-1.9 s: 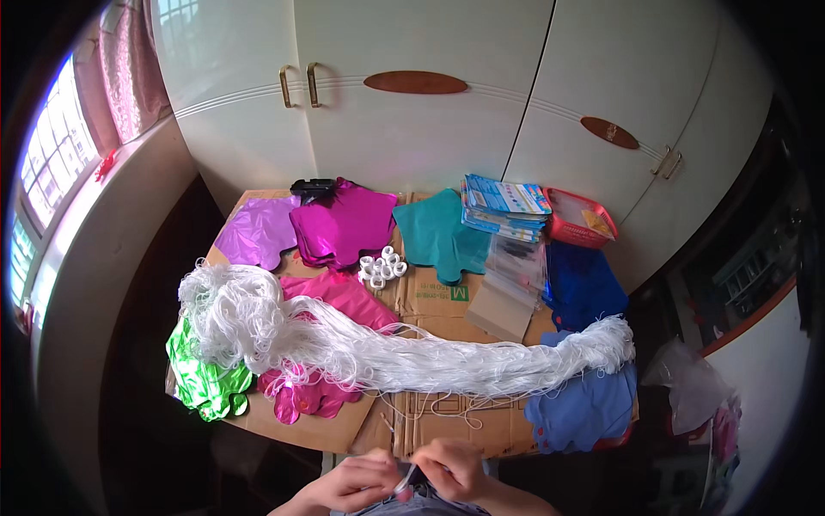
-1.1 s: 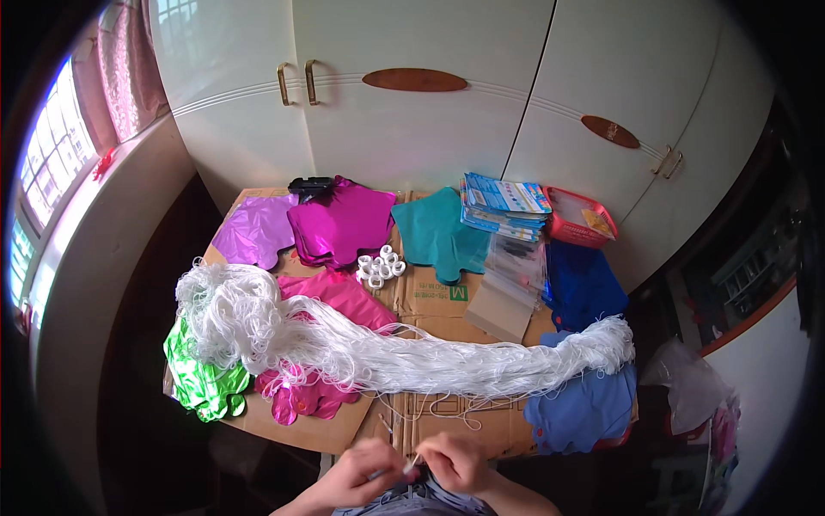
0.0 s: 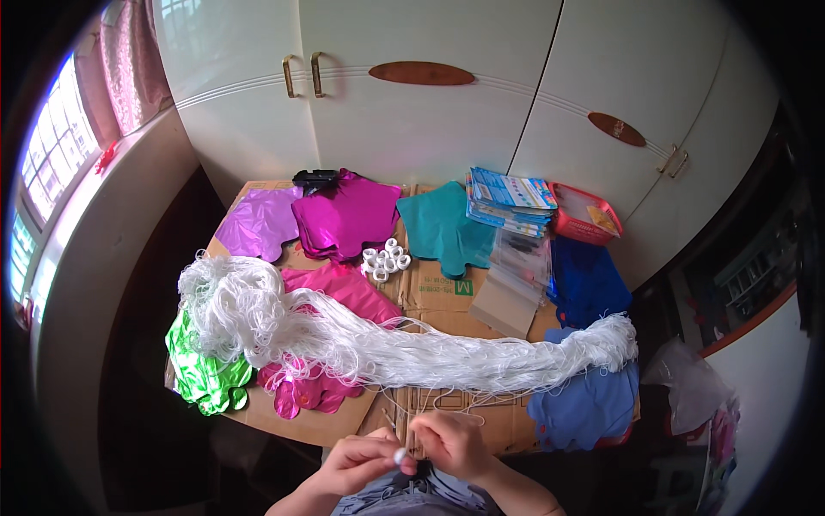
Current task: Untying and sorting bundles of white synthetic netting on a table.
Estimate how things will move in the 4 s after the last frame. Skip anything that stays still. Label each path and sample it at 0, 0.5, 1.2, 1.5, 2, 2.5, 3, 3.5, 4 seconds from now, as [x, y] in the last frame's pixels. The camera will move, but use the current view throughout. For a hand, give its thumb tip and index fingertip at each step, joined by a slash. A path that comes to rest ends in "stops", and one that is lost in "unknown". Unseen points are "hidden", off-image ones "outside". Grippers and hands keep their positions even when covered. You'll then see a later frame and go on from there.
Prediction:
small white string coil: [400, 455] [397, 428] [398, 457] [396, 457] [392, 417] [391, 435] [394, 436] [393, 424] [407, 464]
left hand: [394, 458]/[409, 454] [392, 440]/[402, 427] [390, 455]/[402, 450] [391, 463]/[406, 456] [390, 432]/[401, 424] [392, 449]/[407, 443] [388, 442]/[405, 436] [388, 434]/[400, 427] [398, 471]/[406, 472]
right hand: [415, 443]/[412, 438] [403, 450]/[403, 444] [408, 444]/[407, 439] [404, 450]/[401, 440] [402, 450]/[402, 445] [402, 448]/[401, 445] [420, 434]/[406, 413] [419, 434]/[408, 422] [417, 469]/[414, 456]

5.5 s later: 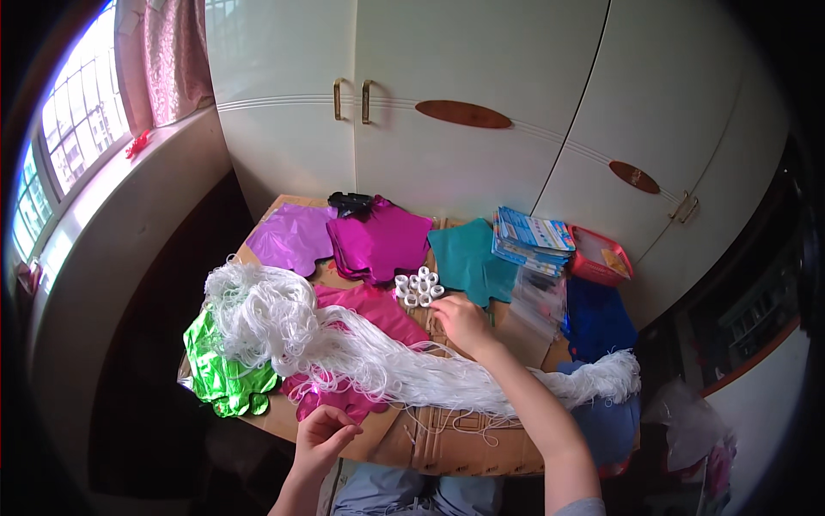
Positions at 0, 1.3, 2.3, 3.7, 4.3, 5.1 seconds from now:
small white string coil: hidden [369, 402] [263, 466] [421, 489] [413, 461] [396, 460]
left hand: [356, 427]/[348, 422] [234, 390]/[229, 389] [103, 464]/[112, 469] [419, 504]/[427, 499] [412, 483]/[417, 480] [401, 481]/[404, 476]
right hand: [436, 315]/[433, 308] [509, 399]/[510, 400] [417, 412]/[419, 409] [428, 478]/[421, 477] [418, 493]/[419, 490] [406, 484]/[408, 479]

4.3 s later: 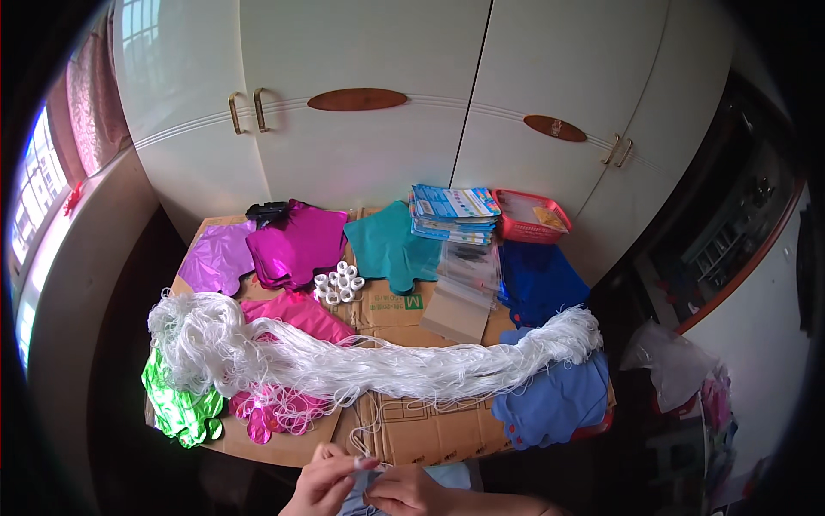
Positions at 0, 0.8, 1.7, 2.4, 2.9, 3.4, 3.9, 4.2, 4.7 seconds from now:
small white string coil: [360, 462] [338, 464] [306, 470] hidden hidden hidden hidden hidden hidden
large white string bundle: [342, 366] [342, 366] [342, 366] [325, 361] [328, 356] [309, 360] [306, 357] [313, 373] [313, 373]
left hand: [364, 484]/[370, 480] [345, 485]/[348, 480] [288, 475]/[296, 487] unknown
right hand: [373, 494]/[373, 491] [356, 487]/[356, 481] [340, 422]/[327, 419] [326, 392]/[323, 389] [299, 356]/[305, 354] [285, 370]/[280, 366] [285, 376]/[276, 368] [260, 465]/[231, 448] [246, 489]/[219, 476]

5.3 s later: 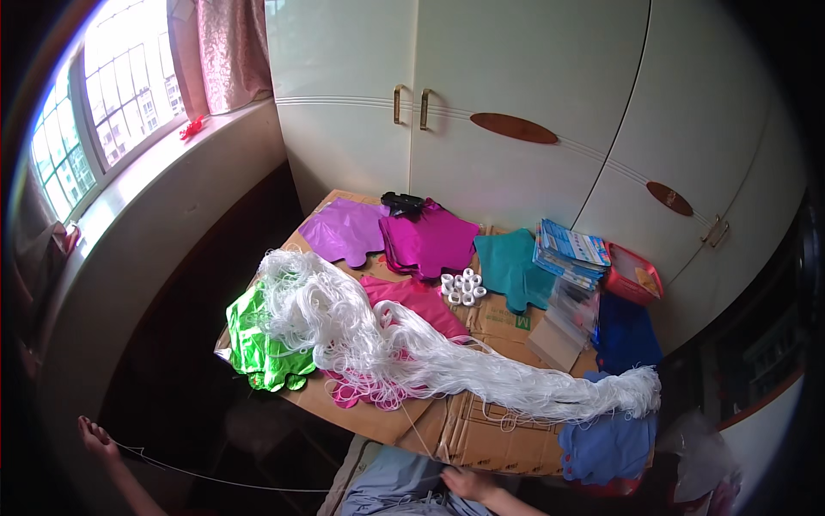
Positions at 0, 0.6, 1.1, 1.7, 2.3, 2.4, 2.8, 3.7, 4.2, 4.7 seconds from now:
small white string coil: [86, 423] [355, 391] [423, 403] [436, 438] [434, 429] [439, 468] [430, 429] [435, 434] [442, 439] [437, 433]
left hand: [80, 416]/[82, 413] [362, 422]/[364, 416] [418, 419]/[430, 414] [434, 452]/[442, 451] [427, 443]/[435, 440] [426, 450]/[435, 448] [426, 448]/[434, 446] [424, 447]/[434, 448] [432, 449]/[441, 446] [430, 450]/[441, 448]
right hand: [445, 479]/[448, 474] [490, 512]/[494, 484] [425, 438]/[422, 434] [436, 461]/[435, 457] [444, 457]/[443, 457] [451, 447]/[450, 445] [435, 464]/[432, 462] [447, 447]/[447, 441] [448, 451]/[447, 447] [450, 453]/[450, 450]

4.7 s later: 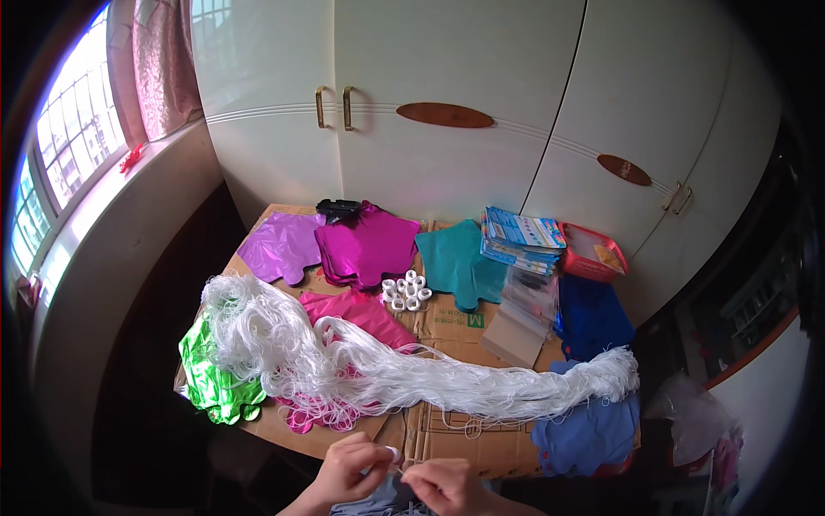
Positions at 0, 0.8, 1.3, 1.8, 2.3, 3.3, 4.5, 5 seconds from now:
small white string coil: [392, 454] [387, 441] [381, 424] [402, 438] [401, 457] [393, 304] stops
left hand: [388, 472]/[399, 469] [384, 459]/[391, 456] [371, 426]/[386, 421] [402, 453]/[407, 442] [399, 462]/[403, 458] [352, 428]/[350, 421] [329, 424]/[327, 415] [361, 413]/[355, 400]
right hand: [409, 474]/[408, 471] [406, 467]/[403, 465] [415, 448]/[409, 438] [405, 443]/[405, 438] [410, 459]/[400, 450] [399, 298]/[401, 295] [384, 368]/[376, 364] [381, 399]/[377, 395]

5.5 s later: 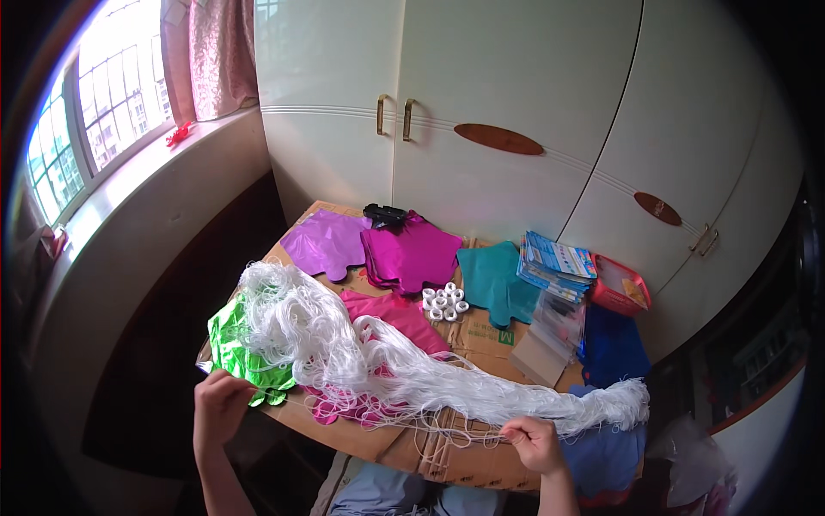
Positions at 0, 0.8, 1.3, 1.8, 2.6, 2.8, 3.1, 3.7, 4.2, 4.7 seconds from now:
small white string coil: [380, 421] [394, 496] [352, 437] [342, 478] [332, 450] [341, 488] [359, 488] [369, 459] [332, 458] [142, 484]
left hand: [253, 391]/[251, 388] [382, 504]/[382, 500] [309, 437]/[322, 438] [327, 481]/[337, 479] [331, 465]/[343, 468] [347, 476]/[350, 476] [349, 480]/[353, 484] [361, 466]/[367, 458] [317, 453]/[332, 468] [134, 475]/[144, 482]
right hand: [505, 429]/[504, 429] [404, 484]/[399, 477] [402, 455]/[403, 452] [405, 459]/[405, 459] [383, 466]/[381, 462] [382, 460]/[383, 456] [380, 462]/[381, 456] [378, 464]/[376, 459] [371, 456]/[367, 450] [378, 399]/[366, 394]

